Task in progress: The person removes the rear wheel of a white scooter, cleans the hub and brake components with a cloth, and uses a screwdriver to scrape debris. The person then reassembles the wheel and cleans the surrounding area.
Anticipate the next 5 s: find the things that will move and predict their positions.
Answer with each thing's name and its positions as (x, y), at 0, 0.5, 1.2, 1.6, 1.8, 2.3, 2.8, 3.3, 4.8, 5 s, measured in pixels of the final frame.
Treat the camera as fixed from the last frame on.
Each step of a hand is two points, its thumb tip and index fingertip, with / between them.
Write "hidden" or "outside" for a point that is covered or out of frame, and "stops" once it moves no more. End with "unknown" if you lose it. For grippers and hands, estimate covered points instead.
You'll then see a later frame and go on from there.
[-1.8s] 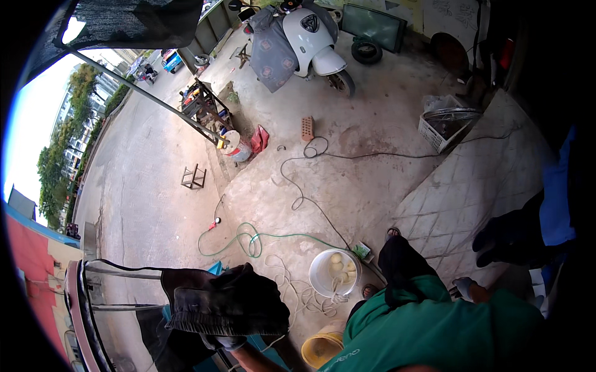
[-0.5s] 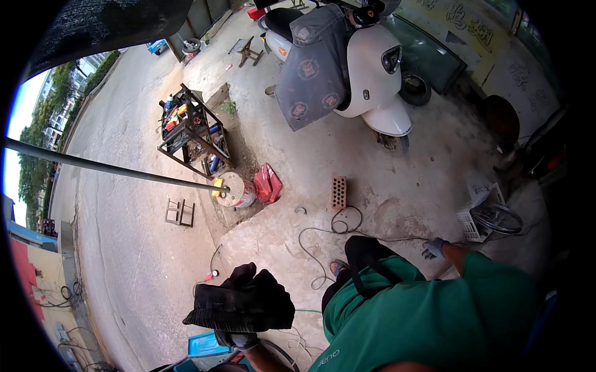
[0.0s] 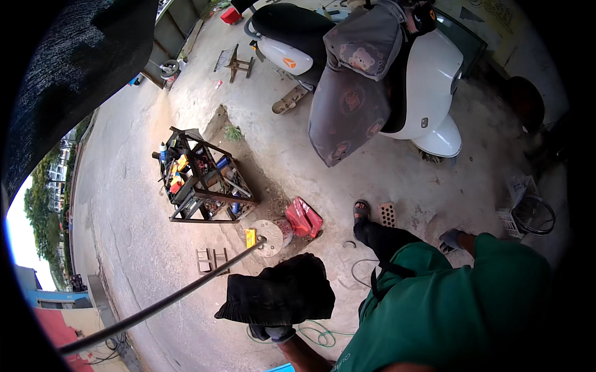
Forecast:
black cloth rag: (277, 293) (220, 171) (200, 76) (184, 62) (188, 54) (193, 31) (214, 9) outside outside outside
left hand: (271, 301)/(257, 293) (214, 180)/(205, 174) (193, 82)/(188, 78) (179, 64)/(175, 62) (180, 56)/(177, 53) (188, 35)/(187, 31) (210, 11)/(210, 7) outside outside outside
right hand: (441, 240)/(440, 244) (422, 198)/(423, 204) (335, 179)/(336, 185) (301, 148)/(303, 156) (293, 135)/(293, 144) (247, 96)/(246, 102) (244, 77)/(241, 83) (238, 60)/(238, 65) (229, 43)/(231, 46) (230, 41)/(232, 43)

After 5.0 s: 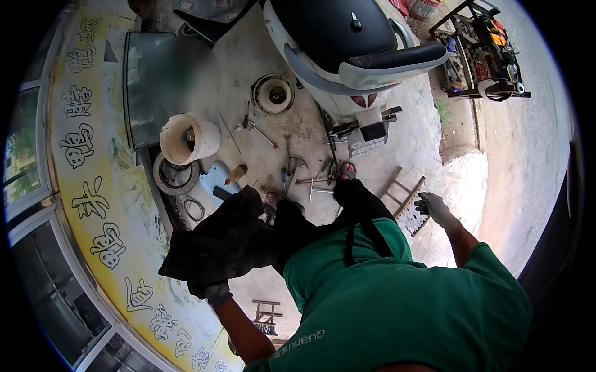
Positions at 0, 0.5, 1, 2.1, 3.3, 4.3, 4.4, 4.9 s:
black cloth rag: (223, 244) (243, 169) (259, 129) (269, 133) (267, 131) (263, 110) (262, 113) (259, 120)
white rusty scooter wheel hub: (274, 94) (274, 94) (274, 94) (285, 106) (287, 110) stops
left hand: (204, 260)/(194, 252) (233, 177)/(231, 170) (252, 126)/(253, 121) (288, 128)/(287, 122) (272, 119)/(272, 111) (250, 95)/(251, 95) (248, 100)/(248, 99) (265, 116)/(264, 108)
right hand: (422, 192)/(417, 193) (364, 178)/(361, 178) (272, 126)/(272, 123) (279, 124)/(283, 117) (281, 135)/(282, 125) (281, 135)/(282, 126) (281, 134)/(282, 126) (278, 130)/(282, 125)

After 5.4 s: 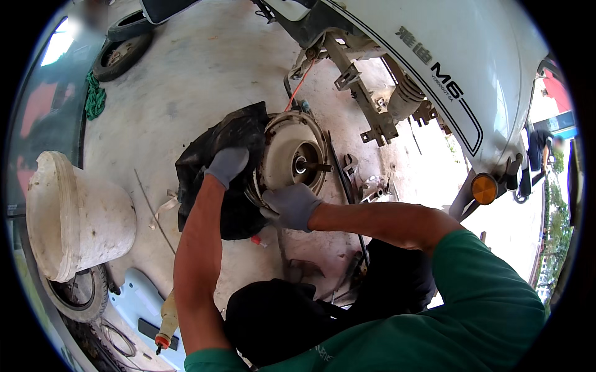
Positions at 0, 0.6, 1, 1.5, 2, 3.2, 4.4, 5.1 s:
black cloth rag: (222, 172) (217, 158) (219, 164) (228, 144) (217, 183) (224, 198) (228, 171) (230, 182)
white rusty scooter wheel hub: (290, 159) (281, 162) (286, 162) (286, 162) (284, 163) (277, 165) (284, 148) (288, 145)
left hand: (248, 150)/(249, 140) (199, 124)/(206, 112) (214, 164)/(219, 149) (262, 124)/(259, 125) (239, 217)/(235, 199) (255, 227)/(254, 216) (242, 109)/(243, 115) (271, 202)/(270, 184)
right hand: (265, 211)/(275, 202) (262, 215)/(269, 208) (260, 216)/(268, 208) (262, 216)/(269, 209) (260, 219)/(268, 211) (284, 162)/(286, 140) (289, 142)/(301, 113) (285, 133)/(302, 119)

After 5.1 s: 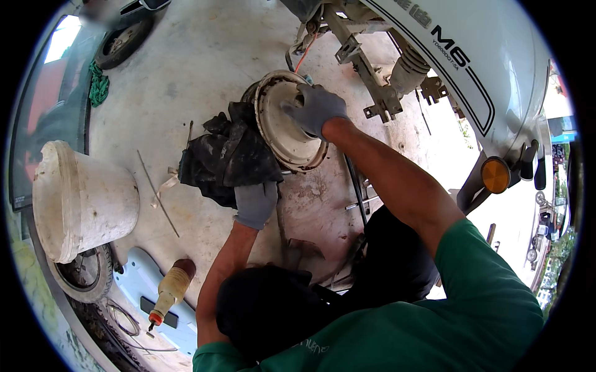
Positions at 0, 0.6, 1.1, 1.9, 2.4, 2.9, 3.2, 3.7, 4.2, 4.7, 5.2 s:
black cloth rag: (228, 158) (230, 163) (228, 143) (236, 172) (226, 161) (222, 148) (221, 146) (233, 175) (229, 155) (221, 154) (227, 172)
left hand: (270, 179)/(269, 161) (218, 162)/(222, 150) (247, 127)/(248, 122) (276, 190)/(281, 180) (231, 114)/(238, 110) (242, 102)/(249, 99) (253, 135)/(255, 123) (281, 196)/(284, 188) (230, 110)/(235, 104) (255, 148)/(254, 136) (259, 184)/(263, 175)
right hand: (284, 108)/(304, 94) (295, 130)/(298, 87) (299, 133)/(298, 86) (298, 127)/(297, 84) (280, 107)/(297, 102) (289, 123)/(311, 90) (289, 123)/(311, 91) (289, 120)/(310, 92) (294, 126)/(303, 84) (293, 129)/(303, 88) (307, 137)/(296, 85)

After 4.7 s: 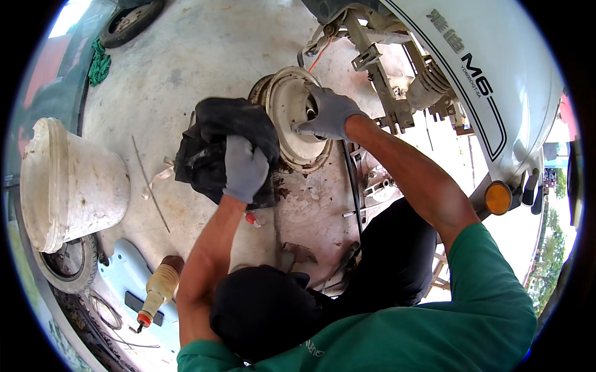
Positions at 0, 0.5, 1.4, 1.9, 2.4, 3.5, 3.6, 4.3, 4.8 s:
black cloth rag: (223, 149) (227, 168) (230, 141) (227, 155) (226, 164) (234, 143) (233, 144) (237, 145) (228, 156)
left hand: (260, 146)/(260, 134) (258, 184)/(264, 175) (260, 91)/(260, 90) (269, 166)/(274, 151) (253, 185)/(257, 182) (256, 89)/(256, 82) (256, 101)/(254, 93) (248, 89)/(245, 84) (262, 167)/(264, 158)
right hand: (301, 130)/(314, 90) (314, 141)/(308, 85) (296, 115)/(323, 97) stops

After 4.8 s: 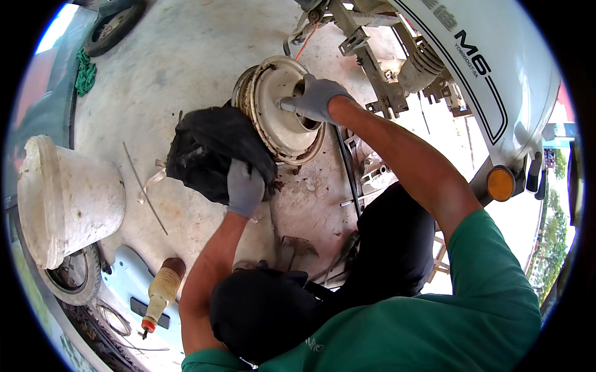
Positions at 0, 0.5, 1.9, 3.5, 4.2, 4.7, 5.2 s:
black cloth rag: (219, 153) (225, 148) (214, 144) (224, 151) (222, 152) (202, 151) (135, 128)
left hand: (254, 162)/(256, 152) (240, 105)/(244, 98) (246, 125)/(233, 114) (237, 116)/(227, 106) (239, 124)/(226, 114) (150, 138)/(135, 121) (35, 133)/(33, 90)
right hand: (282, 107)/(310, 86) (283, 93)/(303, 84) (282, 106)/(306, 86) (276, 107)/(298, 91) stops

